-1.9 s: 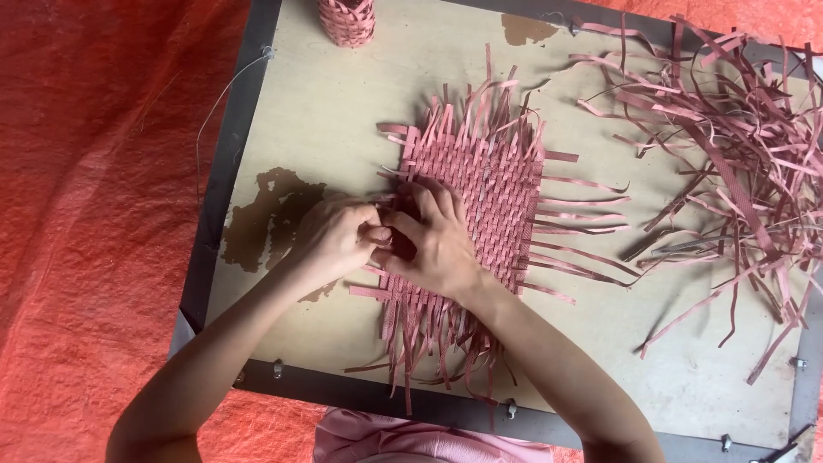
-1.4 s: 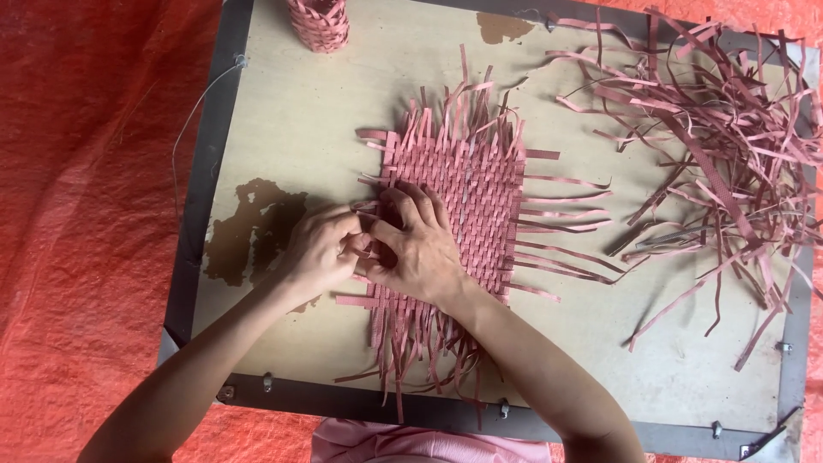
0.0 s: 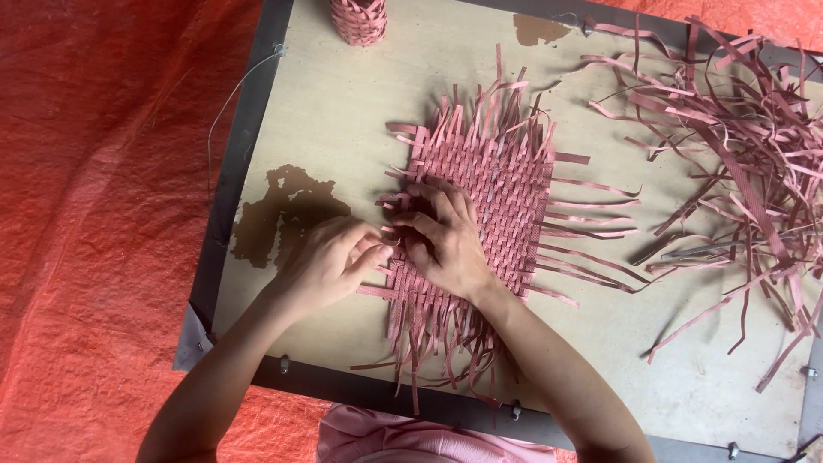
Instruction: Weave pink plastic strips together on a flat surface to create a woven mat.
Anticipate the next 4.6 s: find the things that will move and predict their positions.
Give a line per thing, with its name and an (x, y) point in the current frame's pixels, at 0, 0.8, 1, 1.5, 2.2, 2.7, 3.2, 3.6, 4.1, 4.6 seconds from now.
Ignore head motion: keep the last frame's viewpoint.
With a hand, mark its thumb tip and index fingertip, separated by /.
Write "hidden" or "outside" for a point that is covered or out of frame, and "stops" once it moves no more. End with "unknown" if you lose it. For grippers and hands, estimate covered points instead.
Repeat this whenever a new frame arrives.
left hand: (389, 251)/(376, 244) (367, 238)/(357, 256) (361, 236)/(357, 250) (350, 234)/(356, 235) (381, 243)/(380, 239) (386, 235)/(382, 239) (383, 240)/(378, 240) (371, 201)/(383, 196) (395, 197)/(389, 198) (387, 206)/(385, 198)
right hand: (411, 239)/(395, 226) (405, 245)/(394, 228) (401, 247)/(397, 226) (400, 243)/(393, 225) (390, 257)/(396, 229) (397, 257)/(402, 229) (394, 259)/(398, 225) (419, 254)/(408, 218) (427, 215)/(416, 203) (419, 223)/(416, 207)

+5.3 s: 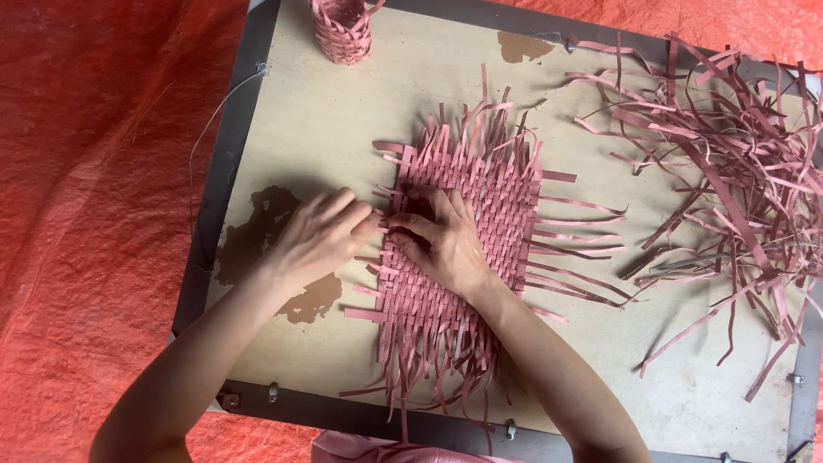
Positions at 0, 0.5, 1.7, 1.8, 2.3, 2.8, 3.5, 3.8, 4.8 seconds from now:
left hand: (367, 225)/(365, 226) (374, 225)/(371, 219) (356, 221)/(369, 219) (362, 220)/(369, 221) (383, 228)/(366, 238) (371, 227)/(356, 237) (372, 200)/(375, 192) (381, 205)/(385, 201) (386, 194)/(367, 203)
right hand: (398, 237)/(393, 224) (394, 248)/(394, 223) (393, 251)/(397, 218) (390, 249)/(393, 215) (389, 249)/(396, 215) (389, 252)/(392, 214) (391, 248)/(397, 193) (389, 248)/(398, 194) (380, 252)/(398, 187)

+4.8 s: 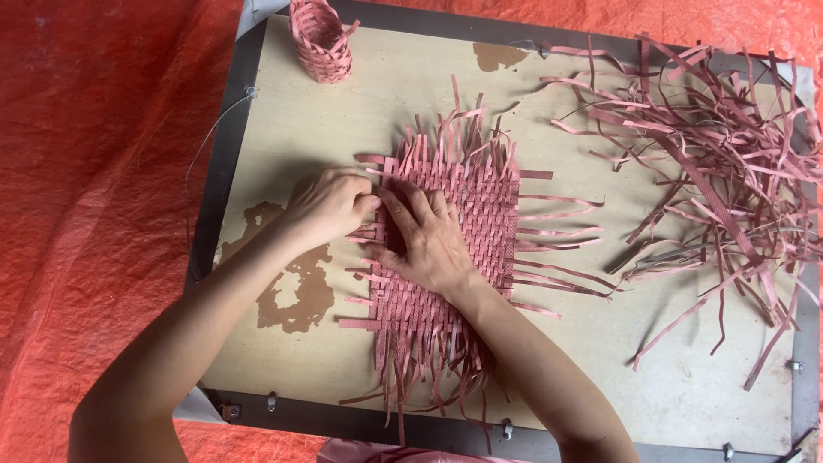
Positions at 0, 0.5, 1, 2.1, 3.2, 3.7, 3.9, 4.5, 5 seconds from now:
left hand: (372, 200)/(355, 210) (363, 200)/(356, 209) (356, 203)/(352, 212) (358, 204)/(345, 213) (335, 181)/(344, 186) (489, 262)/(483, 215) (489, 265)/(485, 220) (487, 266)/(485, 218) (491, 268)/(472, 213)
right hand: (368, 255)/(381, 192) (373, 254)/(387, 190) (374, 253)/(388, 191) (517, 217)/(509, 209) (500, 224)/(502, 210) (503, 224)/(509, 212) (510, 222)/(516, 217) (504, 223)/(511, 210) (507, 221)/(519, 205)

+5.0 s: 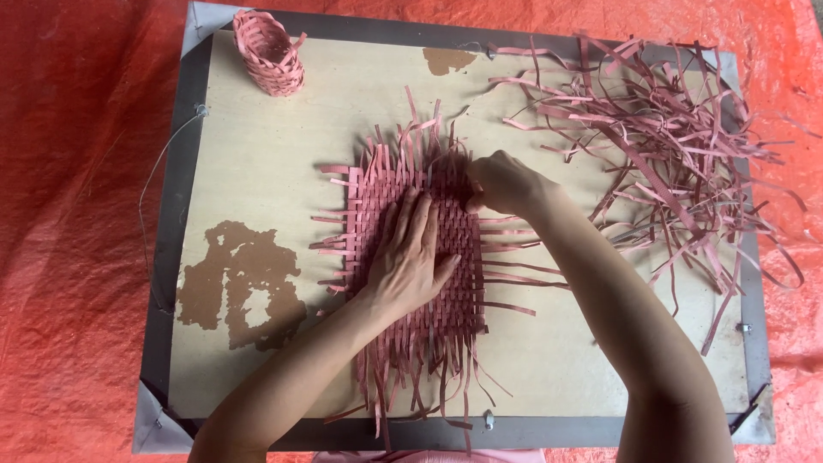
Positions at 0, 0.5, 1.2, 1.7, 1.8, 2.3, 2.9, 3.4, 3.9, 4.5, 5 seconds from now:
left hand: (457, 259)/(434, 208) (460, 258)/(437, 209) (461, 257)/(440, 213) (449, 247)/(438, 221) (387, 222)/(396, 198) (354, 172)/(334, 167) (347, 172)/(341, 179) (345, 174)/(335, 179) (323, 152)/(329, 152) (344, 173)/(346, 175) (334, 176)/(349, 179)
right hand: (470, 213)/(480, 197) (472, 212)/(461, 197) (468, 214)/(459, 205) (468, 217)/(452, 204) (472, 215)/(460, 200) (347, 213)/(357, 161) (348, 217)/(362, 157) (347, 217)/(365, 156) (360, 206)/(362, 166) (357, 211)/(367, 167) (358, 212)/(369, 177)

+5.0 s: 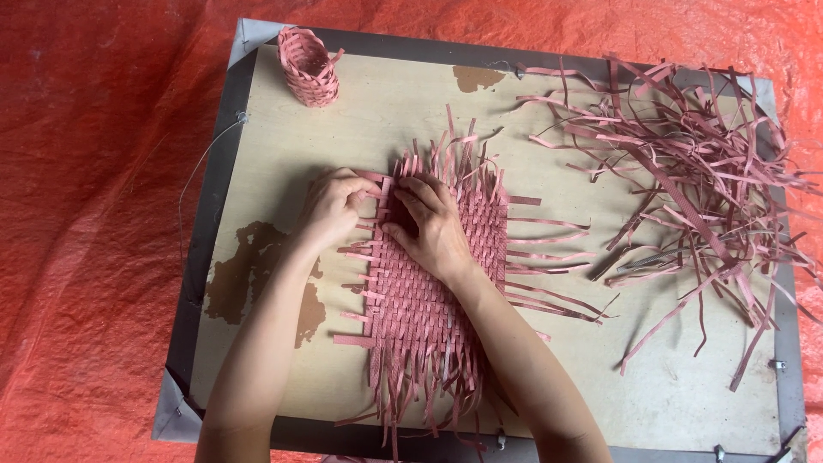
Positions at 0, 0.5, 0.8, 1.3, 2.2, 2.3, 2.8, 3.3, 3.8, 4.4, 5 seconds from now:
left hand: (363, 192)/(377, 195) (362, 192)/(373, 194) (361, 193)/(373, 195) (367, 197)/(373, 193) (380, 197)/(380, 192) (383, 195)/(381, 191) (375, 195)/(373, 199) stops
right hand: (383, 228)/(396, 194) (383, 229)/(395, 194) (384, 229)/(396, 193) (384, 228)/(395, 194) (509, 201)/(504, 207) (512, 209)/(507, 211) (510, 220)/(511, 215) (505, 224)/(503, 220) (503, 223)/(504, 219) (499, 224)/(504, 217) (505, 229)/(506, 227)

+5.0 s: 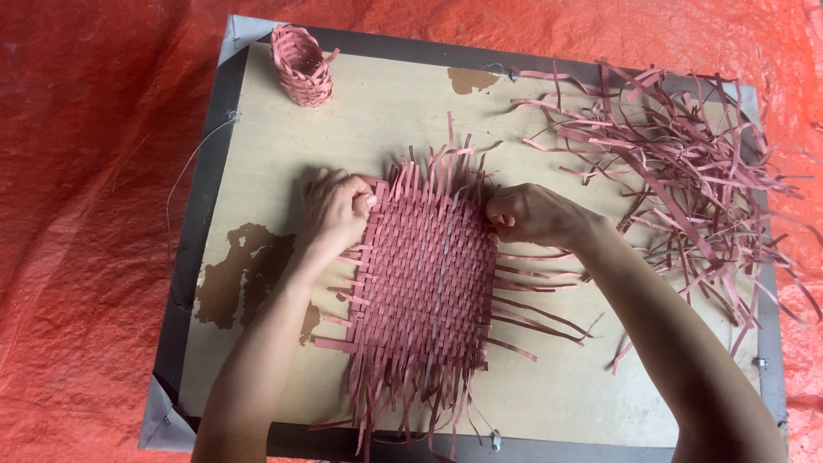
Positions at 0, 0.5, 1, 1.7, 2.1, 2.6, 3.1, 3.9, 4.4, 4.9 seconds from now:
left hand: (370, 197)/(366, 202) (363, 195)/(360, 195) (361, 198)/(356, 198) (402, 226)/(385, 198) (402, 229)/(389, 199) (402, 226)/(390, 199) (404, 231)/(393, 199) (400, 228)/(386, 184) stops
right hand: (498, 228)/(499, 226) (355, 252)/(370, 186) (356, 252)/(373, 187) (490, 224)/(497, 217) (490, 215)/(500, 214) (496, 211)/(498, 212) (503, 214)/(497, 198) (494, 211)/(499, 199) (497, 207)/(493, 193) (493, 208)/(486, 198)

